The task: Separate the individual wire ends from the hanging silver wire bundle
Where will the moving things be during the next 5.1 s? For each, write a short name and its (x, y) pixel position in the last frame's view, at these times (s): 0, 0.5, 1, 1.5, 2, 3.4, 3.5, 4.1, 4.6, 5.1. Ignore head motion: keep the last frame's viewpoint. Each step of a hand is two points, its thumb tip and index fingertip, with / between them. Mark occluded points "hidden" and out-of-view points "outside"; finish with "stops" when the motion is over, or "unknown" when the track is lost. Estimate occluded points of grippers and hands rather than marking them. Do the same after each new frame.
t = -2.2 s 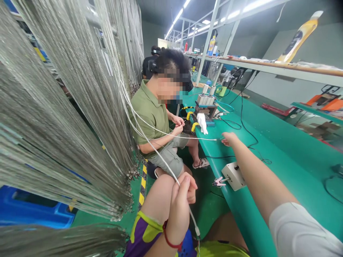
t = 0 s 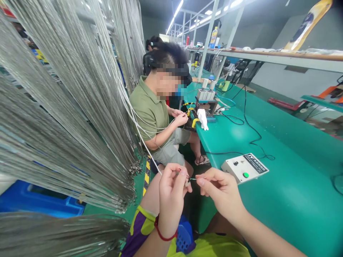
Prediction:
silver cable with stripped wire ends: (157, 167) (158, 168) (168, 172) (168, 171) (169, 169) (157, 170) (156, 170) (157, 170) (161, 166) (162, 166)
left hand: (186, 169)/(183, 174) (191, 179)/(200, 180) (196, 177)/(202, 177) (197, 179)/(203, 180) (197, 177)/(202, 180) (199, 185)/(202, 181) (198, 187)/(201, 185) (196, 195)/(201, 196) (199, 183)/(201, 184) (201, 183)/(200, 188)
right hand: (197, 179)/(196, 183) (203, 176)/(204, 182) (201, 176)/(201, 177) (203, 180)/(202, 174) (204, 180)/(205, 178) (204, 186)/(204, 186) (202, 186)/(203, 187) (200, 186)/(198, 189) (204, 183)/(204, 185) (217, 189)/(213, 190)

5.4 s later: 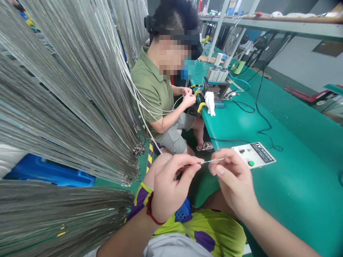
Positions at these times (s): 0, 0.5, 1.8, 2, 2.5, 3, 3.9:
silver cable with stripped wire ends: (158, 148) (160, 150) (165, 149) (166, 151) (164, 151) (165, 150) (169, 150)
left hand: (197, 166)/(198, 165) (204, 172)/(209, 172) (207, 168)/(213, 171) (207, 170)/(216, 172) (204, 167)/(212, 167) (207, 166)/(214, 166) (209, 168)/(217, 167)
right hand: (216, 165)/(217, 158) (210, 169)/(208, 166) (213, 163)/(214, 161) (216, 163)/(217, 166) (211, 161)/(209, 166) (213, 157)/(213, 158) (232, 146)/(233, 147)

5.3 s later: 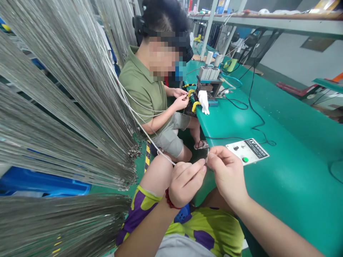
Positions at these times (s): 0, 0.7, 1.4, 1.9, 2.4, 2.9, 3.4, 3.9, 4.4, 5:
silver cable with stripped wire ends: (163, 154) (161, 152) (156, 148) (155, 147) (158, 143) (156, 142) (160, 141) (161, 140) (158, 140) (158, 140)
left hand: (201, 169)/(207, 169) (195, 163)/(199, 166) (188, 165)/(185, 168) (183, 162)/(178, 166) (184, 157)/(179, 164) (179, 154)/(176, 159) (182, 154)/(179, 159) (186, 156)/(180, 155) (183, 156)/(176, 149) (185, 161)/(175, 153)
right hand: (208, 154)/(208, 158) (200, 159)/(199, 159) (213, 141)/(212, 141) (184, 161)/(184, 158) (188, 152)/(191, 150) (212, 132)/(214, 133) (185, 152)/(187, 149) (206, 134)/(207, 134) (187, 156)/(183, 153) (187, 160)/(186, 157)

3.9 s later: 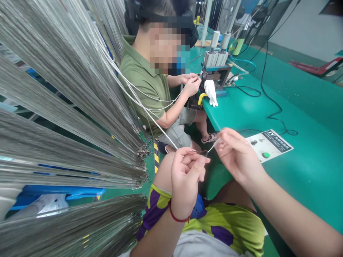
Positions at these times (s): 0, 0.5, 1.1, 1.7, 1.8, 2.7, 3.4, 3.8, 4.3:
silver cable with stripped wire ends: (171, 141) (168, 142) (168, 143) (166, 149) (167, 149) (165, 152) (166, 156) (164, 151) (172, 153)
left hand: (202, 157)/(194, 156) (199, 159)/(190, 150) (202, 164)/(189, 154) (196, 162)/(198, 159) (197, 162)/(200, 159) (201, 160)/(204, 164) (206, 164)/(209, 159) (199, 162)/(198, 167) (208, 164)/(206, 172)
right hand: (224, 131)/(225, 131) (204, 157)/(198, 154) (205, 164)/(203, 159) (203, 162)/(204, 162) (204, 162)/(204, 160) (203, 162)/(205, 161) (221, 149)/(214, 150) (215, 171)/(199, 156) (208, 162)/(208, 162)

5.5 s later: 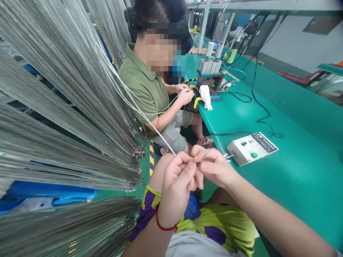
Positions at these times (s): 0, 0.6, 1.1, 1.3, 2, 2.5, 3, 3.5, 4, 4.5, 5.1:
silver cable with stripped wire ends: (169, 147) (170, 147) (166, 149) (158, 147) (160, 150) (163, 152) (157, 150) (164, 152) (169, 153) (173, 154) (171, 154)
left hand: (196, 160)/(196, 168) (195, 158)/(193, 169) (191, 161)/(191, 172) (187, 160)/(187, 165) (190, 164)/(189, 169) (194, 165)/(194, 171) (182, 166)/(183, 170) (192, 170)/(192, 176) (197, 172)/(196, 179) stops
right hand: (200, 166)/(196, 160) (200, 157)/(200, 157) (228, 122)/(229, 127) (204, 147)/(201, 144) (193, 164)/(193, 162) (200, 154)/(201, 160) (232, 131)/(230, 133) (193, 167)/(194, 172) (206, 153)/(210, 163) (223, 142)/(215, 146) (205, 159)/(205, 167)

